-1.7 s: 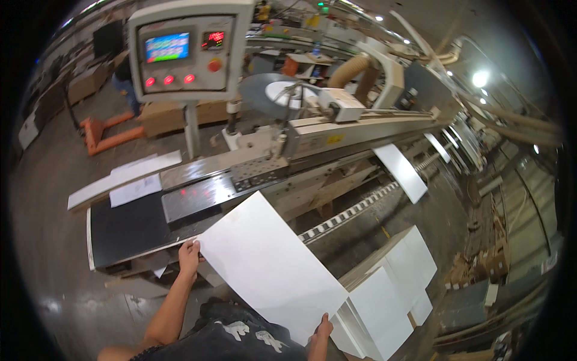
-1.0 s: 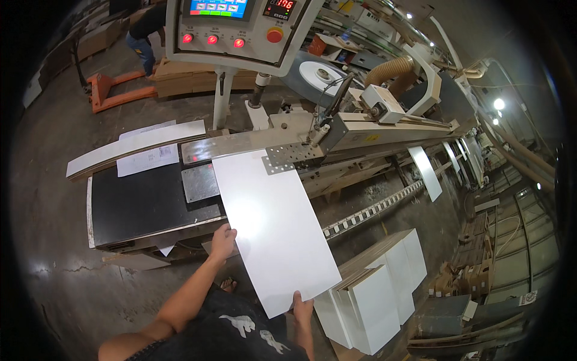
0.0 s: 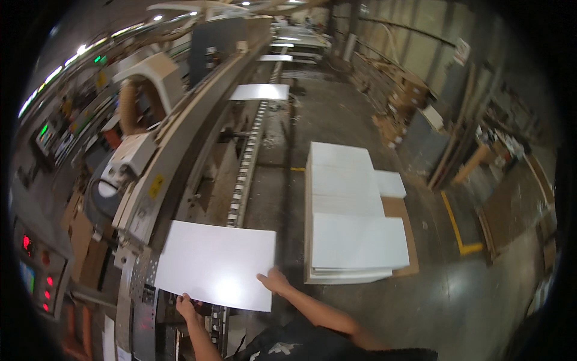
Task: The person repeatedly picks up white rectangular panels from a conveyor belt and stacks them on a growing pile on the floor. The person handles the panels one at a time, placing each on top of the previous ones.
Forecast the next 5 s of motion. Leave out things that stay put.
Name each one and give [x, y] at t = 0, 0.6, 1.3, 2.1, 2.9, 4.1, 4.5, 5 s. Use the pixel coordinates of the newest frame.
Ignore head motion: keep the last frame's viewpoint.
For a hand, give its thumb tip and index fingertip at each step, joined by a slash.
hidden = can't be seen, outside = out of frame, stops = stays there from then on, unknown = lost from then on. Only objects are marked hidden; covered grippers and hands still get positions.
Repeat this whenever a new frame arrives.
white rectangular panel: [217, 265] [263, 85] stops
white rectangular panel: [359, 241] [359, 241] [358, 247] [268, 288] [212, 326] [211, 293] [217, 262] [240, 138]
left hand: [184, 293]/[187, 293] [314, 257]/[304, 252] [317, 278]/[312, 280] [214, 323]/[212, 320] [205, 360]/[208, 359] [194, 325]/[198, 326] [187, 292]/[190, 293] [313, 258]/[301, 251]
right hand: [256, 274]/[268, 274] [365, 303]/[366, 304] [381, 326]/[382, 327] [341, 280]/[329, 284] [282, 329]/[278, 328] [266, 303]/[276, 299] [254, 274]/[267, 272] [355, 302]/[358, 305]

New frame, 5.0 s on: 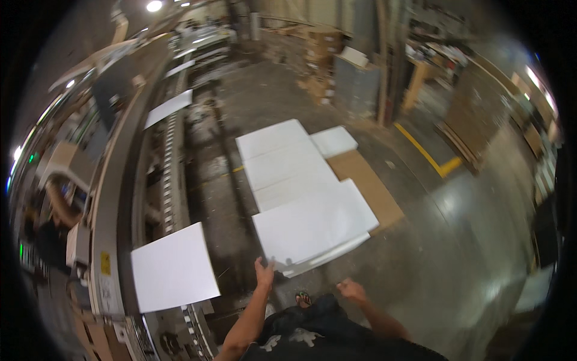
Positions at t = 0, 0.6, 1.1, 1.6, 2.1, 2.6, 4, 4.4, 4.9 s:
white rectangular panel: [314, 223] [318, 225] [315, 234] [253, 289] [219, 349] outside [173, 292] [174, 119] [174, 119]
left hand: [272, 261]/[260, 258] [286, 262]/[277, 262] [284, 281]/[277, 282] [219, 331]/[213, 328] outside outside [171, 321]/[158, 323] [268, 259]/[251, 254] [295, 274]/[289, 277]
right hand: [339, 285]/[345, 286] [353, 346]/[355, 349] [380, 289]/[383, 292] [327, 258]/[331, 262] [286, 306]/[286, 305] outside/[268, 358] [227, 294]/[238, 295] [355, 292]/[361, 294] [366, 335]/[367, 339]

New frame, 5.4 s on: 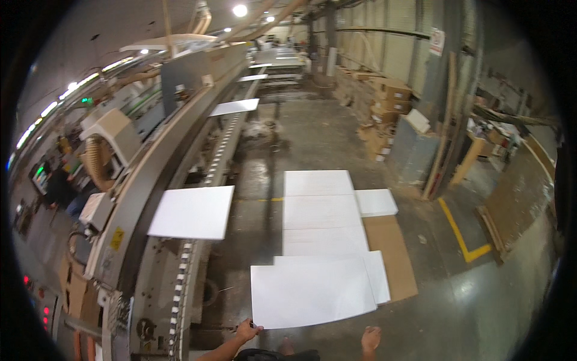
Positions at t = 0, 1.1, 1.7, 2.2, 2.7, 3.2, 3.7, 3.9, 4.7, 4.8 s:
white rectangular panel: [313, 292] [190, 352] [175, 349] [183, 330] [177, 305] [183, 182] stops
white rectangular panel: hidden [324, 280] [324, 280] [324, 280] [324, 280] [324, 280] [328, 282] [329, 283] [272, 306] [261, 307]
left hand: [263, 328]/[253, 325] outside outside [163, 354]/[165, 354] [152, 329]/[153, 329] [265, 291]/[257, 282] [284, 312]/[276, 307] [286, 315]/[282, 316] [221, 335]/[215, 333] [214, 338]/[207, 335]
right hand: [368, 329]/[374, 329] [261, 356]/[261, 350] outside [225, 358]/[242, 353] [205, 329]/[226, 333] [306, 339]/[315, 337] outside outside [336, 304]/[339, 308] [333, 311]/[333, 314]

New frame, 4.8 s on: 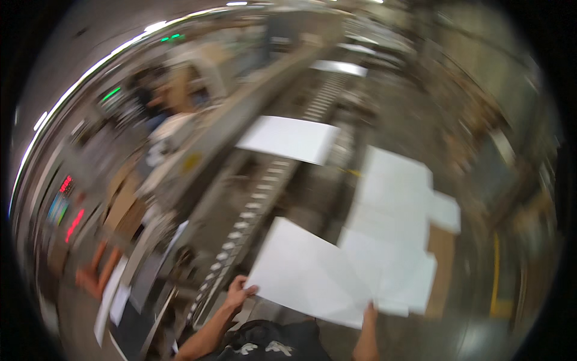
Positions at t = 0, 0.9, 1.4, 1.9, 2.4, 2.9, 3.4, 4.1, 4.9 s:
white rectangular panel: [309, 273] [210, 303] [193, 292] [204, 274] [233, 257] [242, 225] [252, 124] stops
white rectangular panel: [383, 269] [383, 269] [383, 269] [383, 269] [383, 269] [383, 269] [375, 272] [377, 272] [262, 284]
left hand: [255, 287]/[250, 282] [176, 311]/[175, 309] [173, 292]/[169, 294] [180, 278]/[175, 283] [190, 256]/[184, 261] [227, 228]/[223, 230] [333, 279]/[326, 273] [332, 293]/[325, 289] [227, 297]/[225, 287]
right hand: [370, 301]/[368, 304] [270, 321]/[277, 315] [239, 339]/[245, 335] [255, 321]/[262, 316] [286, 291]/[295, 290] [312, 294]/[320, 293] outside [377, 360]/outside [330, 277]/[332, 277]

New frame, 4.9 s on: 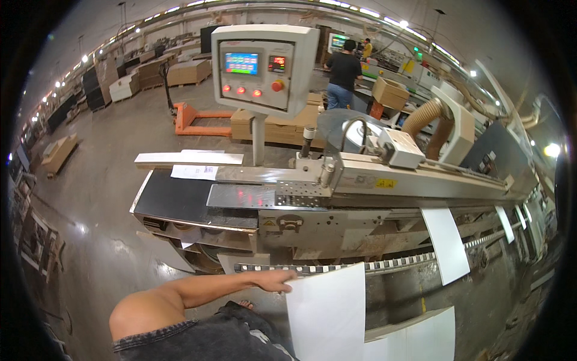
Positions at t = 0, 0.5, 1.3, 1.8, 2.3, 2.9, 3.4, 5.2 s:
white rectangular panel: [326, 316] [295, 282] [283, 261] [297, 263] [333, 271] [491, 234] stops
white rectangular panel: hidden hidden outside outside outside outside outside [273, 270]
left hand: [291, 291]/[296, 282] [233, 242]/[233, 237] [252, 223]/[247, 220] [270, 221]/[267, 222] [306, 221]/[295, 225] [370, 330]/[379, 324] outside/[325, 354] [233, 229]/[240, 230]
right hand: [341, 349]/[341, 349] [314, 350]/[317, 349] [256, 323]/[262, 325] [272, 323]/[278, 327] [315, 319]/[318, 322] outside outside [288, 337]/[295, 338]

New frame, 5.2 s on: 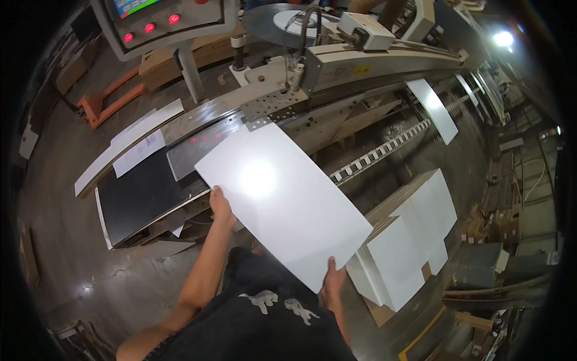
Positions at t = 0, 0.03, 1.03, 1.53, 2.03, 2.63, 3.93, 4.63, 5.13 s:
white rectangular panel: [282, 203] [279, 202] [301, 180] [336, 164] [437, 111] stops
white rectangular panel: [397, 263] [397, 263] [397, 263] [397, 263] [397, 263] [391, 263] [384, 246] [282, 213] [276, 195]
left hand: [217, 187]/[223, 182] [219, 186]/[224, 181] [252, 149]/[241, 150] [281, 126]/[273, 132] [295, 163]/[295, 156] [345, 261]/[336, 251] [373, 251]/[365, 243] [245, 247]/[240, 247] [231, 174]/[225, 172]
right hand: [333, 258]/[337, 255] [326, 258]/[331, 254] [322, 241]/[329, 245] [352, 211]/[356, 222] [339, 282]/[336, 287] [386, 303]/[384, 308] [384, 286]/[386, 285] [361, 242]/[357, 243] [319, 254]/[325, 254]

